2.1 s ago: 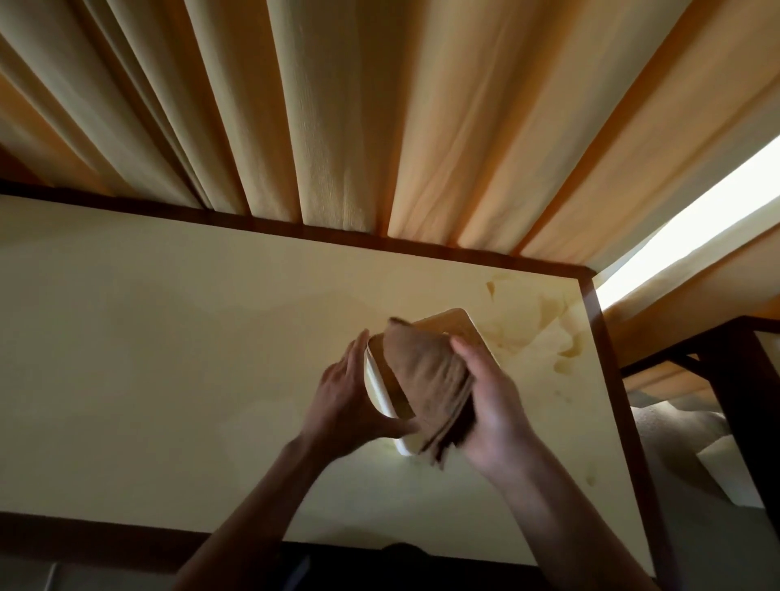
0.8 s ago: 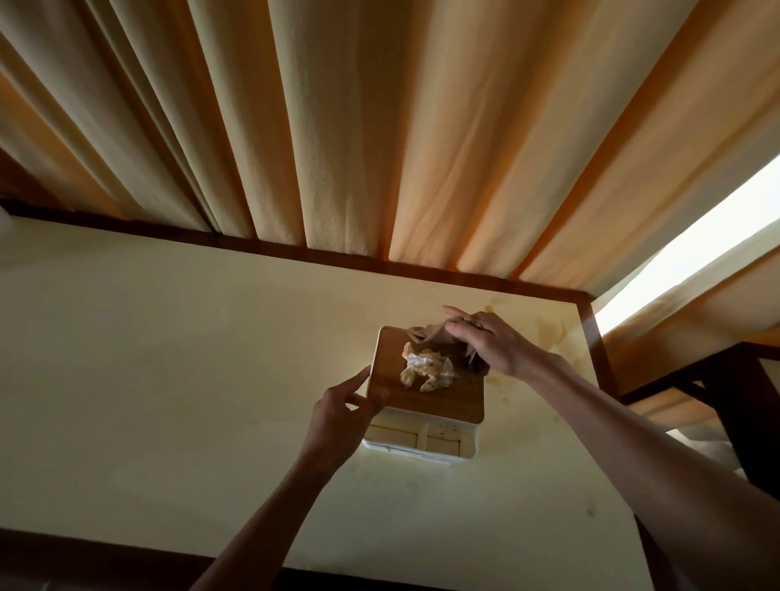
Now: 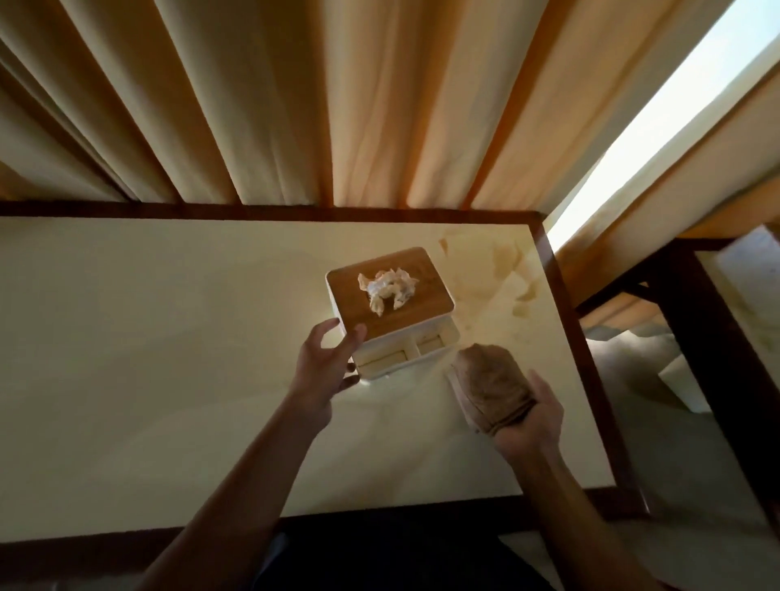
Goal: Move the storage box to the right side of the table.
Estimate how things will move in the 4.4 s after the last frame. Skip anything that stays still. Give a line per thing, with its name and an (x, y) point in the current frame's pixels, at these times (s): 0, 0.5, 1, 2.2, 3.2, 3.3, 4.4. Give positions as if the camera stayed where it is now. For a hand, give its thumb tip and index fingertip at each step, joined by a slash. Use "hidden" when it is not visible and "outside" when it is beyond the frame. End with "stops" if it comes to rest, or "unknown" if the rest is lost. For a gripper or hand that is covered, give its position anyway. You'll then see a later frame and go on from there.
brown cleaning cloth: (491, 386) (460, 398) (504, 448) (511, 409) (521, 430) (521, 431) (527, 423)
left hand: (363, 325)/(345, 319) (341, 336)/(342, 345) (475, 425)/(466, 388) (480, 370)/(483, 364) (487, 438)/(483, 430) (484, 442)/(482, 433) (505, 397)/(509, 386)
right hand: (525, 375)/(493, 365) (475, 377)/(463, 371) (503, 423)/(489, 417) (534, 375)/(525, 369) (556, 460)/(542, 444) (556, 467)/(541, 448) (554, 439)/(522, 422)

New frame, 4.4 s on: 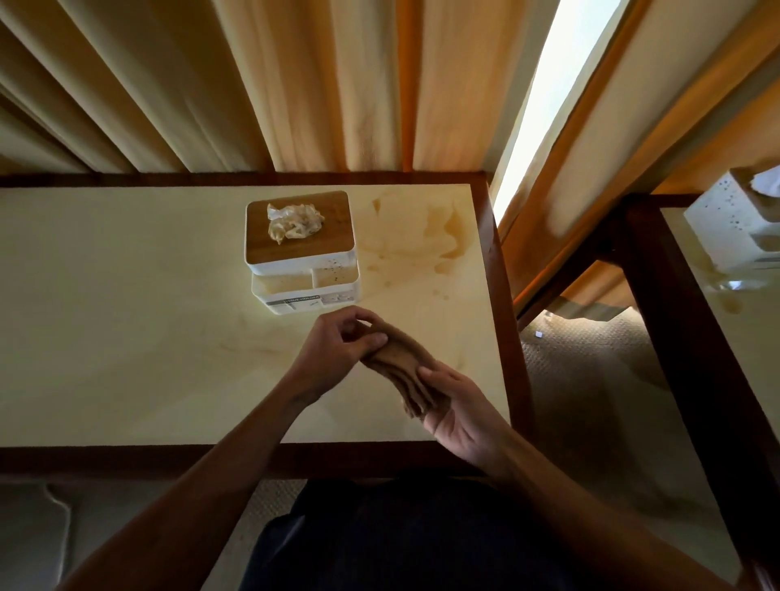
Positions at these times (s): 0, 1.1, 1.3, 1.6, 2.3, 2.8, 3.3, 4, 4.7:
brown cleaning cloth: (400, 363) (324, 278) (318, 269) (312, 270) (315, 281) (327, 283) (319, 275) (311, 275) (395, 240)
left hand: (383, 339)/(385, 327) (282, 278)/(303, 179) (285, 281)/(299, 184) (286, 285)/(287, 190) (282, 289)/(283, 189) (284, 287)/(281, 189) (283, 284)/(281, 191) (288, 282)/(283, 195) (287, 282)/(284, 200)
right hand: (414, 375)/(402, 364) (318, 266)/(319, 257) (303, 248)/(309, 246) (290, 232)/(298, 252) (333, 236)/(298, 252) (373, 229)/(331, 255) (348, 219)/(307, 253) (315, 222)/(297, 267) (395, 245)/(385, 246)

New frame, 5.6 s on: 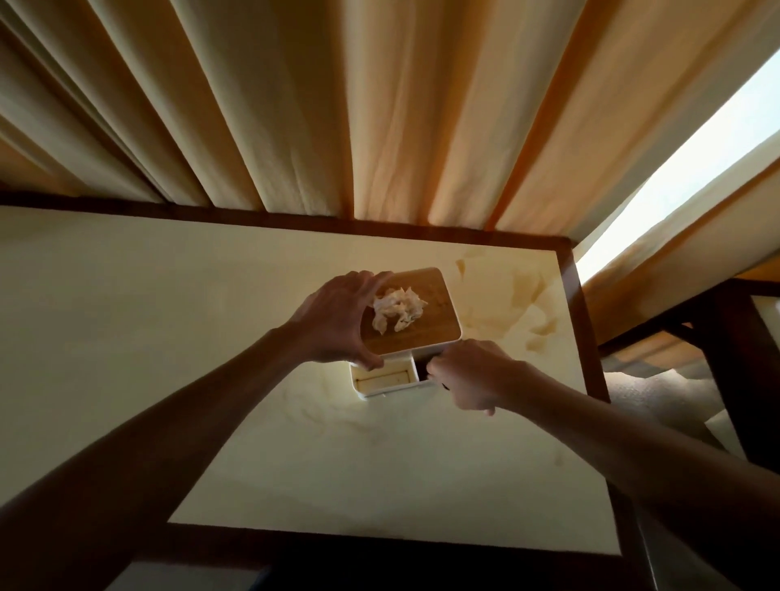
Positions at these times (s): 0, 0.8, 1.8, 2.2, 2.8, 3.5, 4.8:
white tissue storage box with wooden lid: (405, 329) (402, 330) (403, 331) (402, 333) (409, 329) (410, 331) (403, 349)
brown cleaning cloth: (429, 367) (421, 368) (428, 370) (429, 370) (430, 360) (439, 366) (482, 412)
left hand: (389, 365)/(390, 272) (394, 365)/(385, 273) (390, 367)/(384, 279) (389, 366)/(383, 282) (408, 364)/(385, 276) (406, 367)/(388, 279) (428, 398)/(371, 310)
right hand: (468, 378)/(451, 386) (429, 373)/(421, 369) (469, 377)/(455, 386) (446, 370)/(431, 373) (433, 367)/(420, 373) (456, 389)/(450, 373) (487, 395)/(469, 399)

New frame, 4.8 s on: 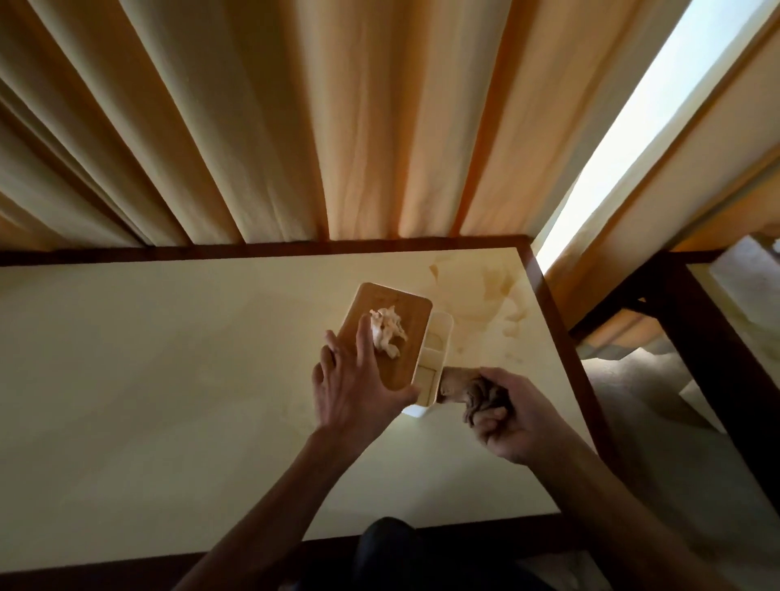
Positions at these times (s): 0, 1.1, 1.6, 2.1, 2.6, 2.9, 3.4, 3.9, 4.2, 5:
brown cleaning cloth: (473, 392) (507, 429) (516, 404) (555, 424) (524, 414) (539, 405) (482, 365) (436, 387) (424, 395) (431, 377)
left hand: (423, 385)/(360, 312) (461, 430)/(450, 393) (511, 399)/(506, 391) (508, 402)/(524, 441) (503, 403)/(492, 393) (509, 404)/(486, 392) (464, 362)/(438, 286) (405, 411)/(412, 297) stops
right hand: (475, 375)/(460, 384) (511, 441)/(495, 424) (525, 419)/(519, 408) (547, 408)/(531, 406) (540, 424)/(525, 415) (542, 417)/(534, 402) (491, 358)/(477, 365) (412, 340)/(409, 342) (402, 353)/(397, 362) (415, 309)/(395, 355)

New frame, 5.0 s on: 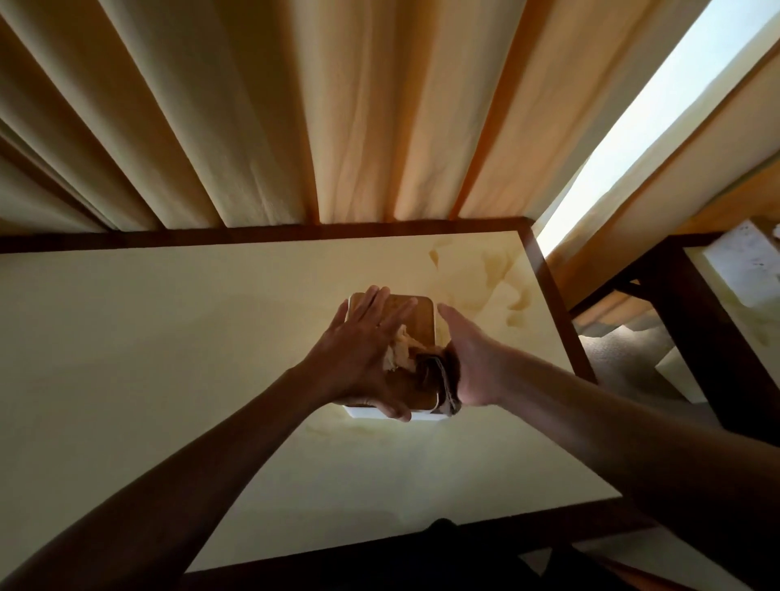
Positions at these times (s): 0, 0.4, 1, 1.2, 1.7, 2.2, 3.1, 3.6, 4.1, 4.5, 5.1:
white tissue storage box with wooden lid: (396, 358) (397, 357) (399, 356) (401, 356) (396, 355) (395, 354) (397, 356) (398, 357) (399, 356) (402, 357) (372, 356)
brown cleaning cloth: (441, 378) (437, 385) (475, 369) (480, 341) (439, 382) (443, 379) (451, 405) (451, 384) (457, 392) (509, 384) (491, 391)
left hand: (412, 414)/(413, 296) (411, 416)/(409, 295) (419, 413)/(412, 296) (416, 413)/(410, 295) (411, 417)/(408, 297) (408, 414)/(406, 297) (409, 413)/(410, 298) (410, 413)/(413, 300) (415, 411)/(412, 299) (453, 344)/(372, 271) (373, 396)/(386, 286)
right hand: (423, 306)/(401, 354) (423, 308)/(399, 349) (481, 379)/(473, 364) (471, 378)/(468, 340) (458, 406)/(446, 403) (455, 409)/(431, 401) (463, 404)/(453, 410) (472, 385)/(452, 389) (471, 400)/(456, 412) (516, 368)/(502, 362) (519, 363)/(499, 366)

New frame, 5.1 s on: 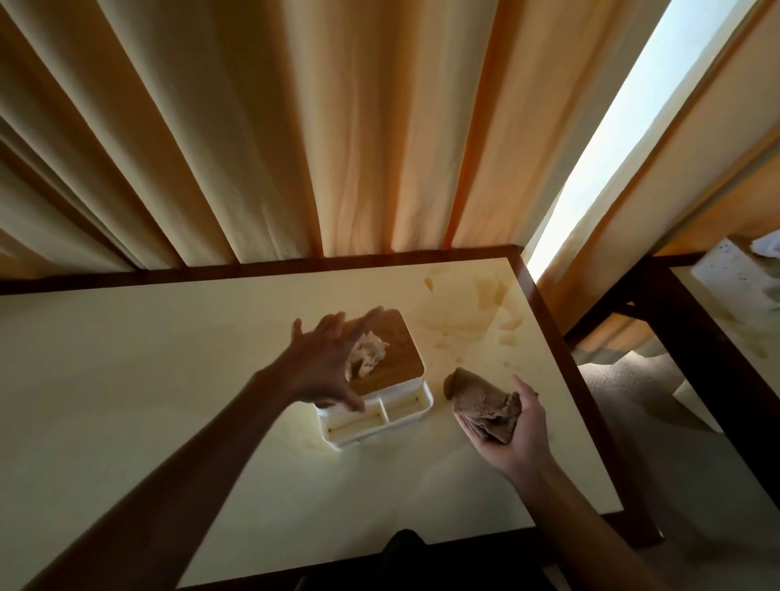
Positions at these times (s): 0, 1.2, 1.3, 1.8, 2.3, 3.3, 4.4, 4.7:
white tissue storage box with wooden lid: (369, 373) (317, 338) stops
brown cleaning cloth: (484, 405) (452, 474) (461, 465) (463, 449) (462, 445) (457, 433) (393, 420) (523, 416)
left hand: (369, 408)/(379, 304) (450, 469)/(448, 459) (455, 483)/(450, 446) (439, 452)/(451, 448) (427, 425)/(437, 430) (426, 442)/(438, 435) (344, 446)/(353, 444) (417, 413)/(415, 386)
right hand: (508, 375)/(491, 380) (460, 473)/(449, 481) (468, 468)/(452, 468) (481, 415)/(458, 430) (473, 425)/(470, 440) (475, 418)/(470, 420) (376, 449)/(366, 417) (494, 445)/(493, 403)

